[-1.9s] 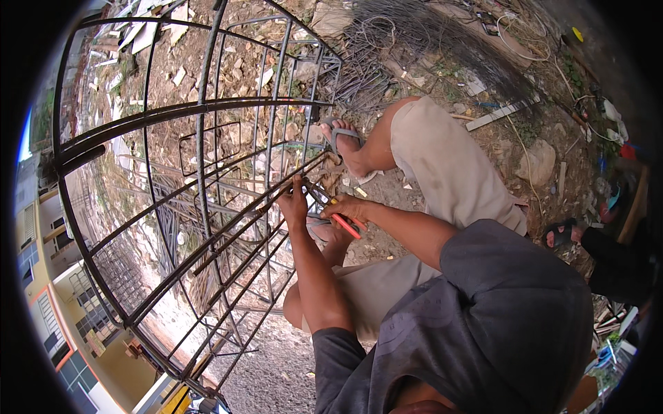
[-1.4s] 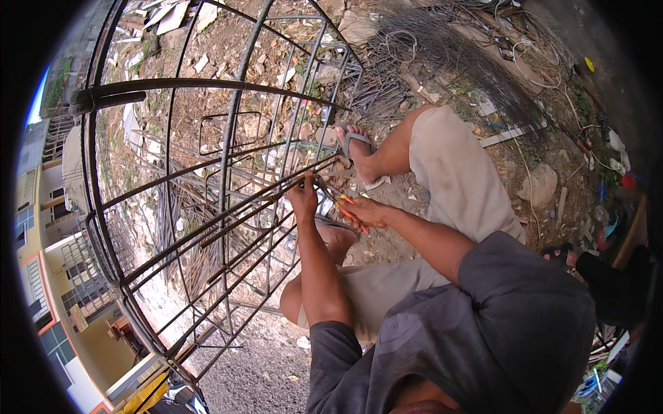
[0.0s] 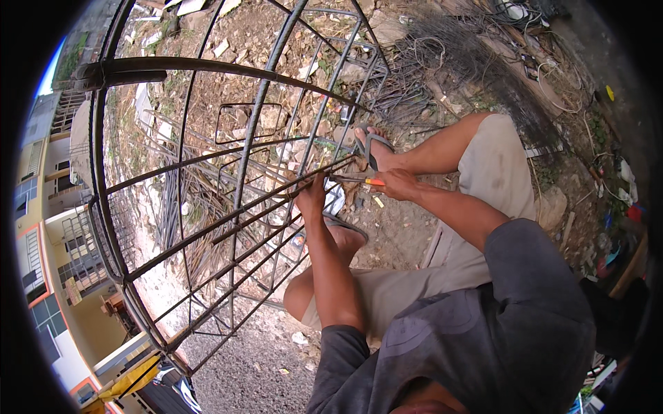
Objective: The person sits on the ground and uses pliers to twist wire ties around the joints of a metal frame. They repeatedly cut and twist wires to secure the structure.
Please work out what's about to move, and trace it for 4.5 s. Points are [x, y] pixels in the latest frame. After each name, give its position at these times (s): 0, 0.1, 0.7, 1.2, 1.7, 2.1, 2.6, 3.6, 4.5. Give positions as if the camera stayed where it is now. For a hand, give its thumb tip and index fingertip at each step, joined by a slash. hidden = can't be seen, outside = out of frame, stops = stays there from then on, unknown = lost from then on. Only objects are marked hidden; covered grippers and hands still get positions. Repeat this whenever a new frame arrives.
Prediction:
orange-handled pliers: [365, 181] [368, 196] [370, 181] [368, 189] [368, 183] [368, 190] [370, 177] [395, 198] [395, 191]
rebar cage frame: [236, 166] [236, 164] [247, 158] [246, 156] [247, 155] [248, 154] [251, 156] [261, 162] [239, 151]
left hand: [320, 172]/[313, 185] [321, 171]/[313, 181] [325, 168]/[320, 171] [324, 169]/[316, 174] [323, 167]/[320, 171] [325, 168]/[320, 170] [325, 170]/[317, 171] [357, 195]/[360, 190] [371, 206]/[366, 200]
right hand: [376, 188]/[378, 183] [366, 205]/[374, 207] [382, 194]/[381, 184] [371, 215]/[379, 198] [386, 192]/[387, 180] [370, 208]/[375, 214] [374, 198]/[379, 192] [384, 217]/[391, 221] [388, 224]/[380, 221]

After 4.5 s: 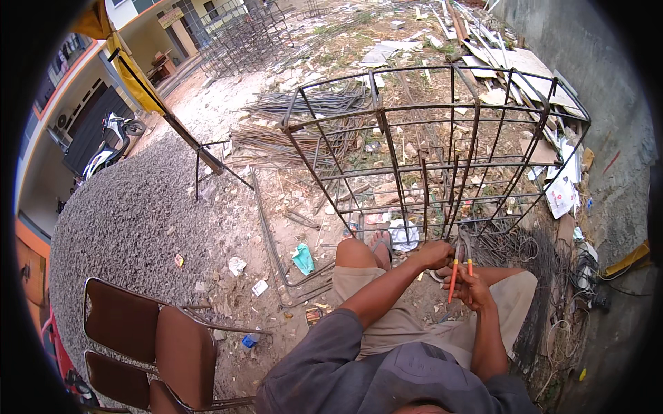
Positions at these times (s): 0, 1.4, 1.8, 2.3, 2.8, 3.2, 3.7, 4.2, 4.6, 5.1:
orange-handled pliers: [462, 269] [417, 282] stops
rebar cage frame: [430, 155] [463, 151] stops
thin tie wire: hidden [452, 218] [452, 211] [493, 215] [499, 238] [503, 233] [509, 230] [516, 232] [535, 221] [518, 222]
left hand: [449, 259]/[448, 255] [448, 221]/[449, 219] [452, 213]/[448, 210] [477, 219]/[478, 215] [481, 247]/[487, 243] [488, 237]/[490, 231] [504, 232]/[504, 235] [511, 233]/[515, 228] [505, 226]/[509, 220] [498, 221]/[501, 218]
right hand: [462, 269]/[451, 267] [455, 221]/[449, 209] [456, 217]/[450, 210] [504, 221]/[503, 218] [514, 235]/[516, 231] [519, 236]/[524, 232] [507, 241]/[513, 229] [515, 237]/[517, 235] [585, 213]/[583, 194] [534, 199]/[530, 175]

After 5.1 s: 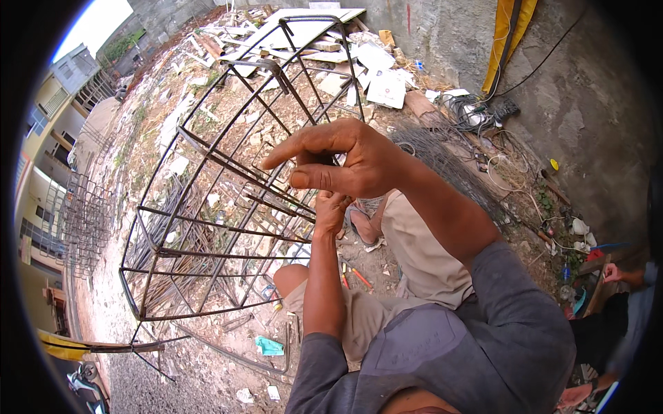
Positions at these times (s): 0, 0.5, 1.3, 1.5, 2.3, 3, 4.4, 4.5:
thin tie wire: [355, 171] [346, 184] [360, 188] [358, 181] [322, 173] [344, 178] [364, 194] [362, 194]
left hand: [343, 184]/[344, 178] [337, 186]/[338, 178] [356, 192]/[349, 197] [351, 191]/[346, 197] [339, 190]/[339, 191] [343, 191]/[346, 191] [362, 200]/[358, 204] [361, 199]/[357, 204]
right hand: [302, 186]/[281, 168] [351, 192]/[349, 185] [374, 183]/[375, 182] [372, 172]/[370, 170] [318, 157]/[303, 138] [353, 173]/[345, 162] [363, 188]/[367, 186] [363, 188]/[367, 187]

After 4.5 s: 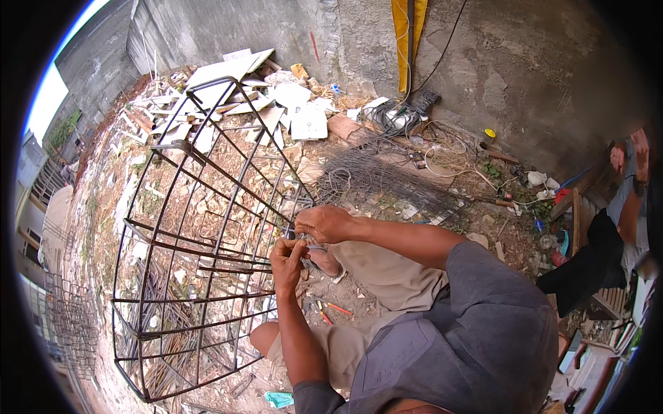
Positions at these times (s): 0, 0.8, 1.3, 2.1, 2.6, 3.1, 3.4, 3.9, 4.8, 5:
thin tie wire: [300, 236] [307, 236] [304, 237] [325, 241] [304, 242] [315, 243] [315, 249] [317, 245] [319, 231] [319, 227]
left hand: [302, 241]/[300, 246] [299, 240]/[304, 234] [299, 241]/[299, 236] [320, 252]/[319, 250] [294, 244]/[288, 240] [305, 248]/[309, 257] [310, 254]/[314, 266] [309, 251]/[316, 260] [313, 240]/[320, 241] [314, 239]/[317, 243]
right hand: [299, 231]/[303, 228] [306, 236]/[312, 226] [311, 236]/[312, 232] [329, 238]/[329, 235] [313, 245]/[318, 244] [324, 237]/[329, 233] [323, 242]/[328, 235] [325, 239]/[336, 228] [325, 216]/[332, 208] [322, 218]/[328, 212]

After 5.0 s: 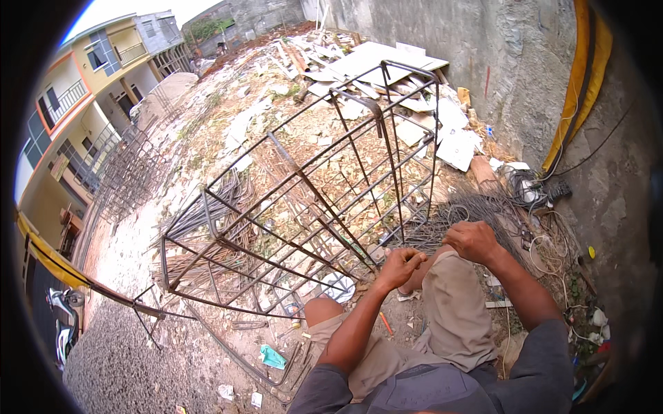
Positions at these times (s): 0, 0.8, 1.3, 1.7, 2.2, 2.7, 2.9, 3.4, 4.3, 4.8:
thin tie wire: [435, 249] [422, 244] [418, 248] [428, 270] [419, 279] [411, 264] [402, 281] [427, 261] stops
left hand: [423, 256]/[422, 260] [412, 256]/[408, 251] [402, 248]/[399, 247] [419, 283]/[419, 282] [401, 263]/[402, 259] [401, 258]/[400, 253] [400, 260]/[399, 256] [407, 273]/[407, 270] [406, 281]/[401, 280] [418, 266]/[420, 265]
right hand: [445, 244]/[452, 242] [438, 232]/[446, 228] [434, 252]/[444, 251] [437, 255]/[444, 250] [433, 294]/[436, 301] [418, 273]/[417, 282] [403, 298]/[405, 307] [446, 252]/[450, 256] [430, 250]/[437, 253] [426, 255]/[434, 257]

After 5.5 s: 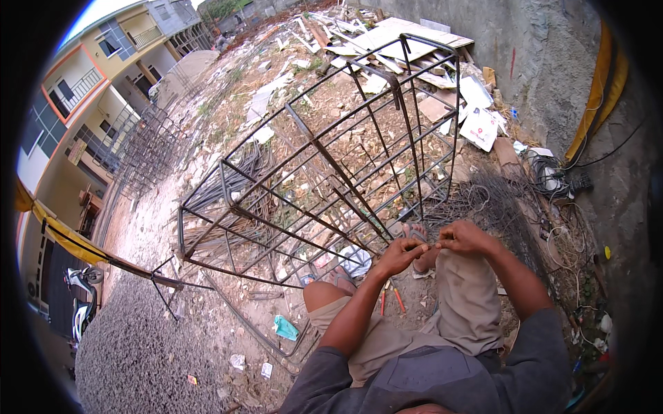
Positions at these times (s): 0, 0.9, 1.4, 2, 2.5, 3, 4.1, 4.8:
thin tie wire: [432, 246] [430, 221] [419, 226] [461, 205] [461, 215] [462, 218] [458, 218] [457, 217]
left hand: [426, 247]/[428, 250] [362, 222]/[362, 231] [345, 221]/[335, 218] [335, 215]/[331, 214] [329, 211]/[326, 211] [328, 205]/[325, 208] [332, 204]/[323, 206] [331, 203]/[322, 203]
right hand: [440, 247]/[445, 242] [440, 212]/[436, 212] [424, 225]/[422, 228] [468, 206]/[461, 208] [468, 216]/[459, 217] [470, 220]/[460, 221] [464, 220]/[455, 220] [464, 220]/[455, 220]

